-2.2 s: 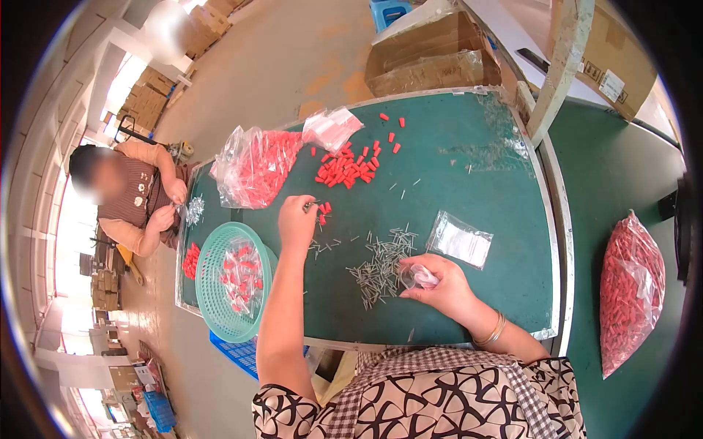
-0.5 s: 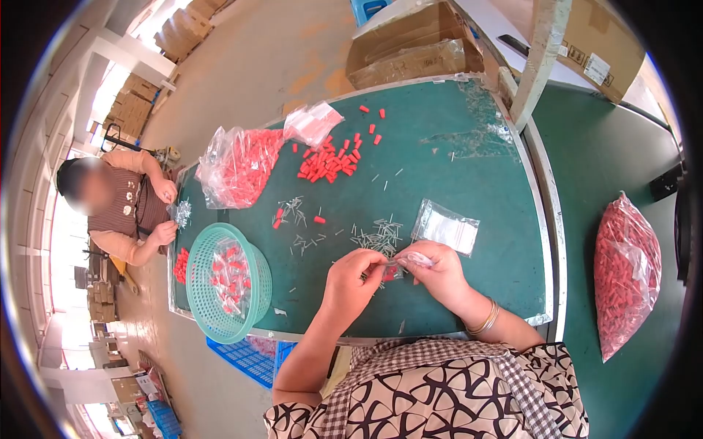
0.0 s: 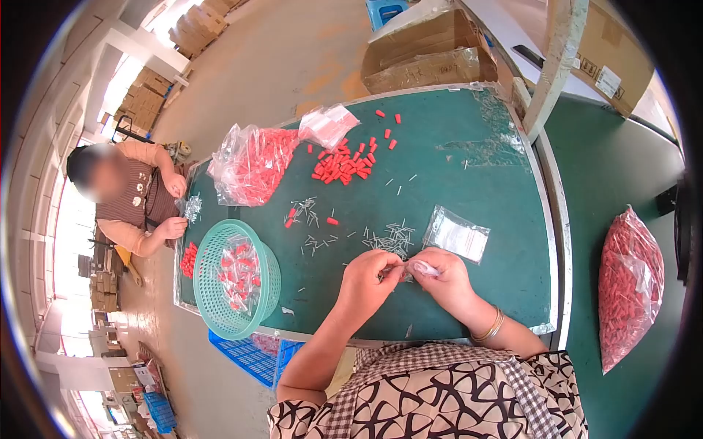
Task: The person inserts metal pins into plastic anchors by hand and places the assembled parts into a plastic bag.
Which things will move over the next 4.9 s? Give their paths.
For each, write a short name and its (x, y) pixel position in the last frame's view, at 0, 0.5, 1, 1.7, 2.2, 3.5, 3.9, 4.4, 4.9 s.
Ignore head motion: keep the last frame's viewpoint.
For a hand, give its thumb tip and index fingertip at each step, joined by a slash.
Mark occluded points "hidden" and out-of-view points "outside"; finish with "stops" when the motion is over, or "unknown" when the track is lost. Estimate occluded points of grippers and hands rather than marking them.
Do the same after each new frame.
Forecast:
small clear zip bag: (404, 273) (402, 276) (354, 275) hidden hidden hidden hidden hidden hidden
small clear zip bag: hidden hidden hidden hidden hidden (412, 267) (398, 256) (407, 250) (423, 242)
folded bundle of small zip bags: (425, 269) (426, 267) (424, 266) (419, 280) (423, 269) (429, 271) (447, 274) (444, 276) (441, 277)
left hand: (398, 270)/(398, 263) (386, 273)/(383, 269) (337, 272)/(334, 269) (410, 276)/(409, 270) (419, 273)/(413, 257) (402, 268)/(403, 267) (377, 259)/(380, 259) (398, 267)/(397, 261) (431, 284)/(432, 278)
right hand: (413, 269)/(410, 268) (412, 268)/(411, 269) (407, 271)/(401, 268) (398, 287)/(395, 281) (428, 250)/(406, 248) (430, 245)/(418, 229) (450, 233)/(436, 219) (427, 248)/(419, 252) (438, 235)/(429, 242)

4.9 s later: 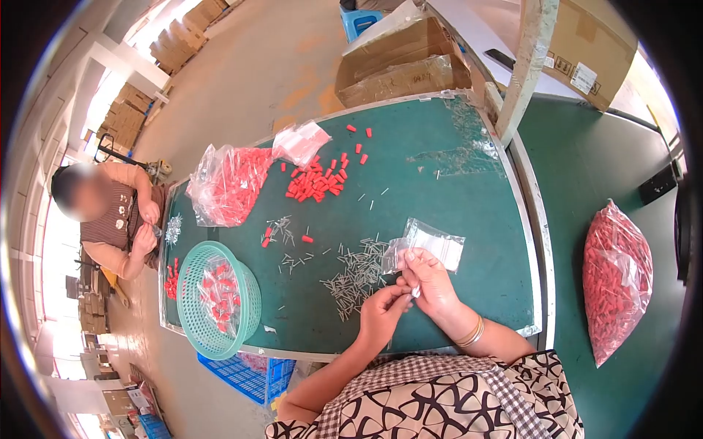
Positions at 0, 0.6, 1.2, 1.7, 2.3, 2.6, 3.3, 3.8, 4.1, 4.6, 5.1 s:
small clear zip bag: (395, 256) (382, 275) (373, 286) (364, 282) (368, 278) (372, 274) (370, 281) (379, 288) stops
folded bundle of small zip bags: (416, 290) (395, 278) hidden hidden (402, 290) (401, 291) (399, 291) stops
left hand: (408, 297)/(408, 291) (354, 286)/(349, 268) (370, 282)/(362, 261) (363, 279)/(354, 266) (374, 289)/(372, 287) (374, 287)/(372, 287) (372, 281)/(364, 267) (328, 277)/(327, 272) (300, 263)/(299, 255) (307, 256)/(308, 249) (306, 249)/(306, 245)
right hand: (410, 248)/(402, 256) (388, 274)/(399, 281) (383, 284)/(386, 285) (383, 284)/(384, 287) (383, 292)/(387, 290) (385, 293)/(390, 292) (381, 298)/(379, 274) (376, 307)/(372, 275) (374, 310)/(371, 279) stops

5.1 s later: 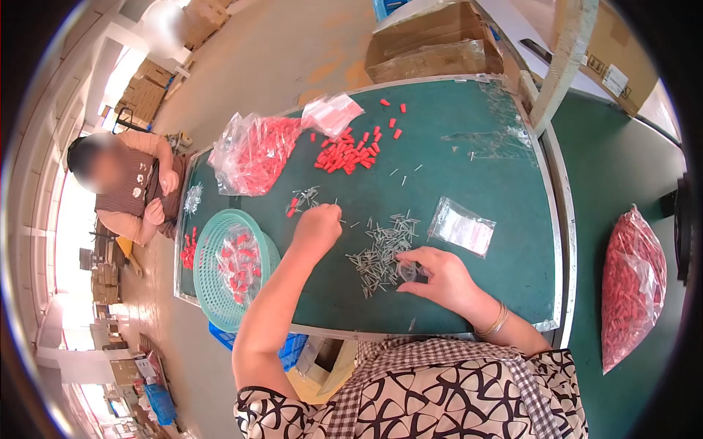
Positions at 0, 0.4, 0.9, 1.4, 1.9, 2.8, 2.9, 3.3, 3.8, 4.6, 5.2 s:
small clear zip bag: (408, 270) (411, 267) (414, 265) (420, 261) (415, 268) (414, 267) (414, 268) (416, 263) stops
folded bundle of small zip bags: (424, 272) (427, 267) (431, 268) (441, 263) (435, 272) (434, 271) (433, 272) (436, 268) stops
small bunch of metal pins: hidden (380, 269) (371, 266) (365, 265) (360, 265) hidden hidden hidden hidden hidden hidden
left hand: (334, 221)/(333, 217) (398, 263)/(399, 257) (390, 257)/(392, 248) (388, 255)/(386, 252) (384, 256)/(381, 250) (318, 205)/(316, 201) (294, 196)/(291, 193) (289, 199)/(290, 201) (291, 200)/(292, 199) (300, 198)/(299, 196) (397, 259)/(404, 249)
right hand: (403, 290)/(402, 259) (405, 285)/(404, 253) (408, 282)/(406, 250) (412, 283)/(410, 246) (409, 290)/(404, 255) (408, 285)/(404, 254) (408, 287)/(403, 256) (410, 279)/(407, 248) (410, 282)/(406, 250) (410, 280)/(407, 249) (410, 278)/(410, 246)

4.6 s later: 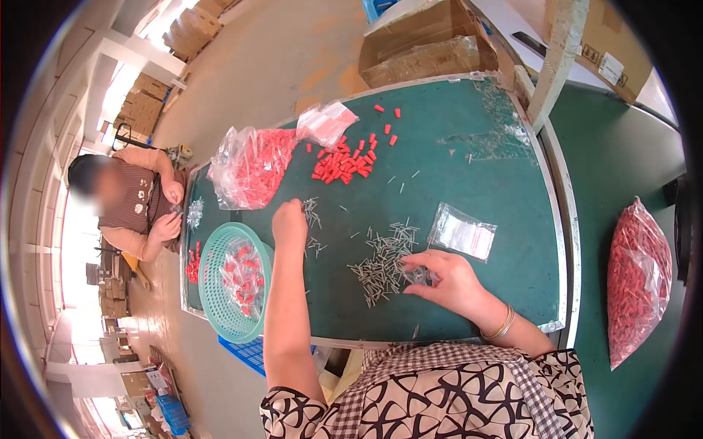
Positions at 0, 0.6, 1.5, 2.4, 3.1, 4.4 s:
left hand: (299, 210)/(298, 208) (397, 270)/(403, 259) (399, 272)/(401, 265) (387, 276)/(386, 273) (436, 301)/(436, 292) (417, 268)/(417, 270)
right hand: (410, 290)/(406, 260) (411, 288)/(409, 256) (420, 268)/(419, 260) (419, 269)/(418, 268) (437, 244)/(427, 236) (436, 249)/(419, 239)

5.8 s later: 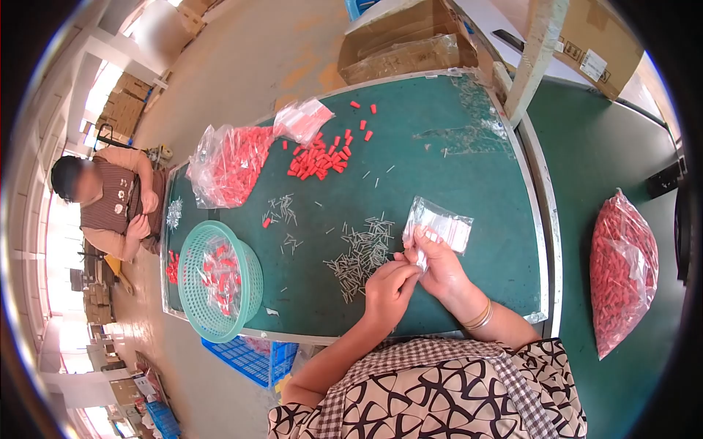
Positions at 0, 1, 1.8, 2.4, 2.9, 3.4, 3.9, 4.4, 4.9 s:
small clear zip bag: (410, 261) (393, 267) (381, 261) (375, 258) (380, 252) (378, 254) (386, 258) (382, 281) (382, 281)
folded bundle of small zip bags: (422, 257) (415, 259) (413, 260) (408, 272) (407, 268) (404, 277) (405, 280) stops
left hand: (415, 273)/(416, 266) (388, 270)/(384, 247) (375, 266)/(370, 245) (377, 270)/(376, 266) (381, 270)/(381, 266) (378, 271)/(376, 272) (377, 266)/(373, 249) (376, 275)/(366, 239) (371, 273)/(366, 245)
right hand: (420, 227)/(413, 238) (391, 260)/(396, 265) (390, 267)/(391, 268) (391, 273)/(392, 270) (393, 272)/(398, 270) (389, 276)/(397, 275) (394, 277)/(400, 276) (388, 295)/(373, 263) (381, 298)/(373, 264)

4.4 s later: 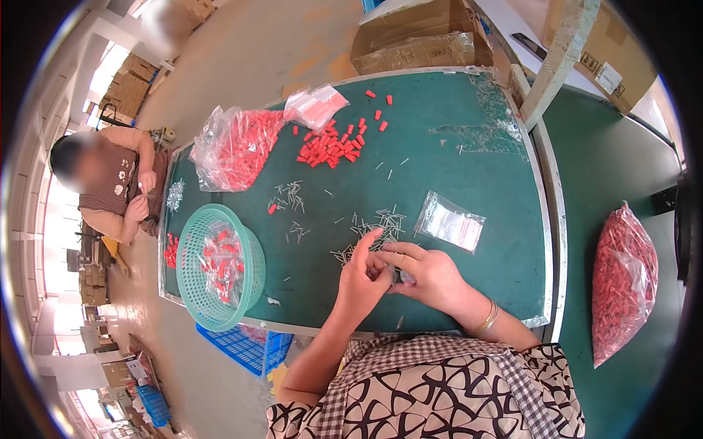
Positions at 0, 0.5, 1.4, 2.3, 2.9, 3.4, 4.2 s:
small clear zip bag: (392, 275) (392, 275) (395, 272) (399, 263) (402, 256) (394, 272) (395, 271)
folded bundle of small zip bags: (408, 278) (412, 277) (411, 277) (416, 266) (420, 260) (413, 278) (413, 276)
left hand: (386, 269)/(379, 231) (382, 266)/(378, 238) (327, 219)/(325, 218) (334, 219)/(332, 217) (365, 236)/(365, 228) (267, 200)/(264, 189) (289, 207)/(285, 204)
right hand: (397, 290)/(385, 256) (390, 293)/(386, 258) (392, 290)/(386, 258) (395, 279)/(394, 249) (396, 275)/(394, 244) (392, 291)/(384, 258) (393, 289)/(386, 259)

